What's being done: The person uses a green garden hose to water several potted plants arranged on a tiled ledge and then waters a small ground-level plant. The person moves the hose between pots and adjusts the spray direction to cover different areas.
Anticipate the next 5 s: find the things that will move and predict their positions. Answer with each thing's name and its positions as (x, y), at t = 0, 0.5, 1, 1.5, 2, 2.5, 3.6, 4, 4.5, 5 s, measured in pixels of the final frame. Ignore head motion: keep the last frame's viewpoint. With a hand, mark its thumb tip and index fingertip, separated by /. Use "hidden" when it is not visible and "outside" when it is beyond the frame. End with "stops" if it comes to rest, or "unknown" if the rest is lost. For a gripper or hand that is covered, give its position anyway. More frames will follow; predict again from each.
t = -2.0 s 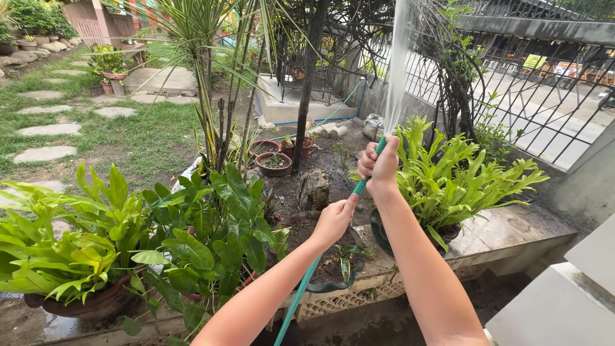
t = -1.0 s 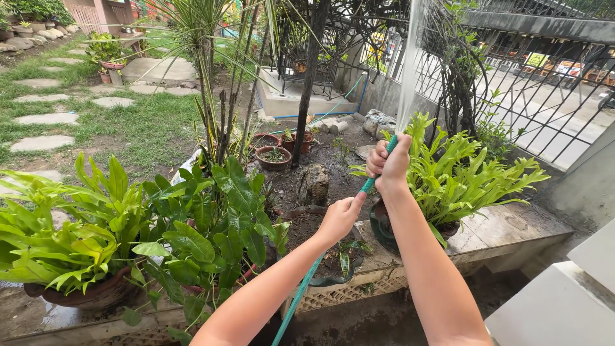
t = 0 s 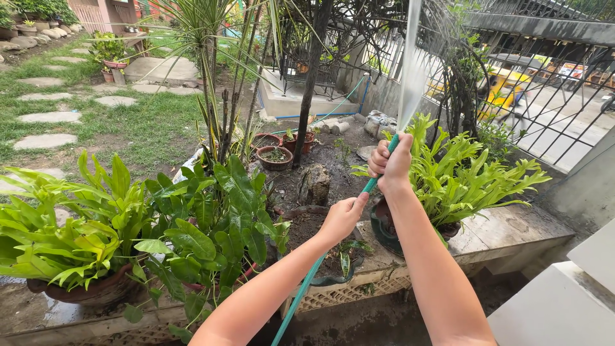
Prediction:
green garden hose: (370, 185) (369, 188) (371, 186) (370, 186) (371, 185) (369, 194) (351, 263) (355, 274) (363, 264) (372, 251)
left hand: (365, 193)/(356, 220) (364, 194)/(357, 221) (366, 192)/(358, 219) (365, 194)/(357, 220) (365, 192)/(357, 219) (363, 200)/(356, 226) (344, 268)/(331, 287) (348, 279)/(338, 297) (358, 270)/(342, 289) (364, 257)/(351, 279)
right hand: (402, 130)/(391, 154) (397, 130)/(388, 154) (400, 128)/(391, 153) (396, 128)/(388, 153) (404, 129)/(393, 152) (403, 139)/(392, 162) (391, 231)/(379, 246) (397, 245)/(387, 259) (410, 231)/(394, 248) (418, 214)/(404, 232)

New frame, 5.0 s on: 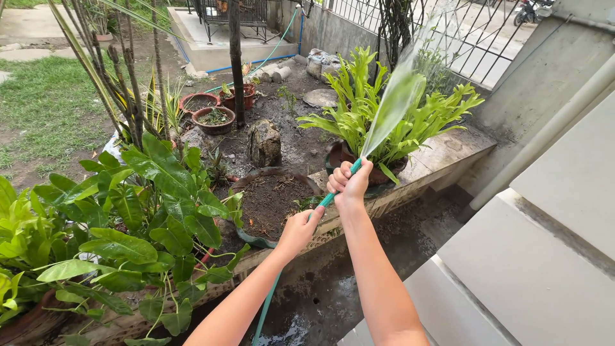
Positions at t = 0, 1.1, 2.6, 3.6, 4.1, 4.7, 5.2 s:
green garden hose: (327, 201) (339, 211) (352, 222) (351, 225) stops
left hand: (320, 209)/(311, 232) (332, 217)/(324, 241) (346, 227)/(338, 251) (345, 232)/(337, 254) (345, 234)/(337, 255) stops
right hand: (364, 155)/(353, 176) (375, 167)/(364, 186) (385, 178)/(375, 197) (381, 183)/(372, 200) stops

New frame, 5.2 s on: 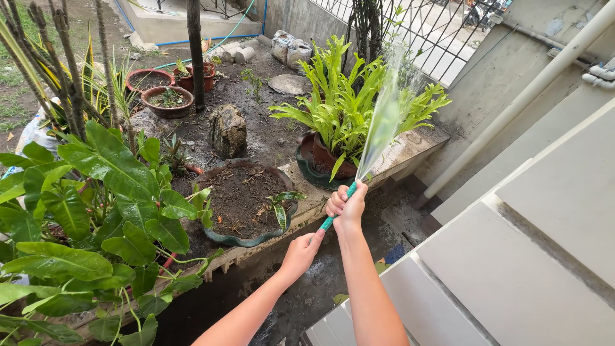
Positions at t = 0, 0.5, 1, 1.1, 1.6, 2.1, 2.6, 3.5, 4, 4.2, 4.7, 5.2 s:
green garden hose: (327, 224) (325, 226) (325, 228) (325, 228) (325, 229) (325, 229) (325, 230) (324, 230) (324, 231) (323, 232) (320, 239) (262, 281)
left hand: (321, 229)/(313, 254) (319, 232)/(311, 256) (319, 235)/(312, 259) (319, 236)/(312, 259) (320, 237)/(312, 260) (319, 236)/(311, 260) (319, 238)/(312, 261) (318, 238)/(311, 262) (318, 238)/(311, 263) (318, 239)/(310, 263) (315, 248)/(309, 269) (262, 293)/(260, 321)
right hand: (360, 179)/(350, 199) (357, 180)/(347, 200) (356, 181)/(347, 201) (356, 181)/(347, 202) (357, 182)/(347, 202) (356, 182)/(346, 202) (356, 182)/(346, 203) (354, 182)/(345, 203) (353, 183)/(345, 204) (352, 184)/(344, 204) (348, 194)/(342, 213) (258, 230)/(265, 246)

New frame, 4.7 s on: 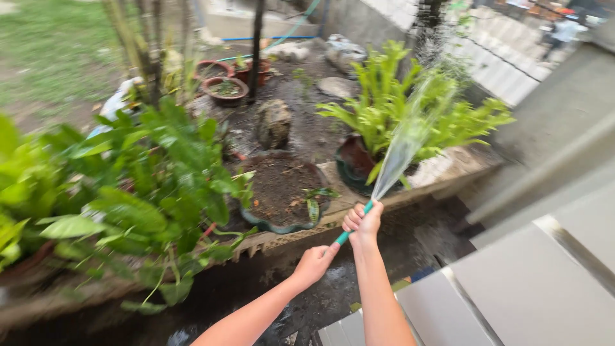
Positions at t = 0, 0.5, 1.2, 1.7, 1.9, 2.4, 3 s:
green garden hose: (342, 238) (281, 269) outside outside outside outside outside
left hand: (336, 246)/(327, 266) (279, 280)/(274, 307) outside outside outside outside outside
right hand: (376, 198)/(368, 216) (283, 221)/(287, 237) (78, 326)/(100, 341) outside outside outside outside

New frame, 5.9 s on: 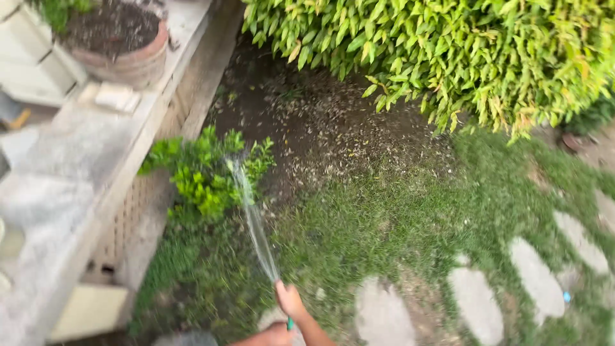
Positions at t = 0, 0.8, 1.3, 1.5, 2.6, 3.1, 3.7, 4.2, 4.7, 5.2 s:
green garden hose: (289, 324) (346, 296) outside outside outside outside outside outside outside outside
left hand: (300, 325)/(294, 333) (352, 304)/(337, 316) outside outside unknown
right hand: (278, 277)/(278, 298) (338, 246)/(342, 267) (352, 253)/(361, 276) (354, 273)/(363, 297) outside outside outside outside outside outside

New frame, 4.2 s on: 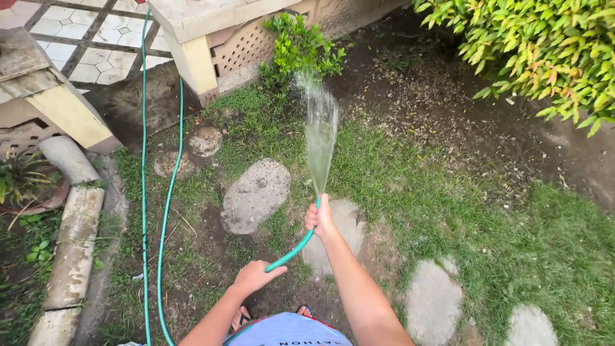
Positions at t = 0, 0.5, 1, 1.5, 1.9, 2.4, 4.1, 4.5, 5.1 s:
green garden hose: (292, 254) (299, 272) (307, 285) (309, 285) (308, 285) (309, 284) (300, 275) (308, 253) (316, 249)
left hand: (285, 271)/(267, 284) (289, 291)/(270, 302) (294, 303)/(276, 309) (295, 303)/(277, 310) (295, 302)/(277, 310) (286, 302)/(279, 308) outside (316, 268)/(303, 256) (310, 257)/(311, 268)
right hand: (324, 191)/(320, 210) (318, 209)/(319, 228) (337, 226)/(331, 245) (341, 231)/(335, 246) (339, 229)/(333, 247) (341, 232)/(335, 249) (330, 203)/(328, 221) (334, 201)/(327, 220) (337, 207)/(328, 224)

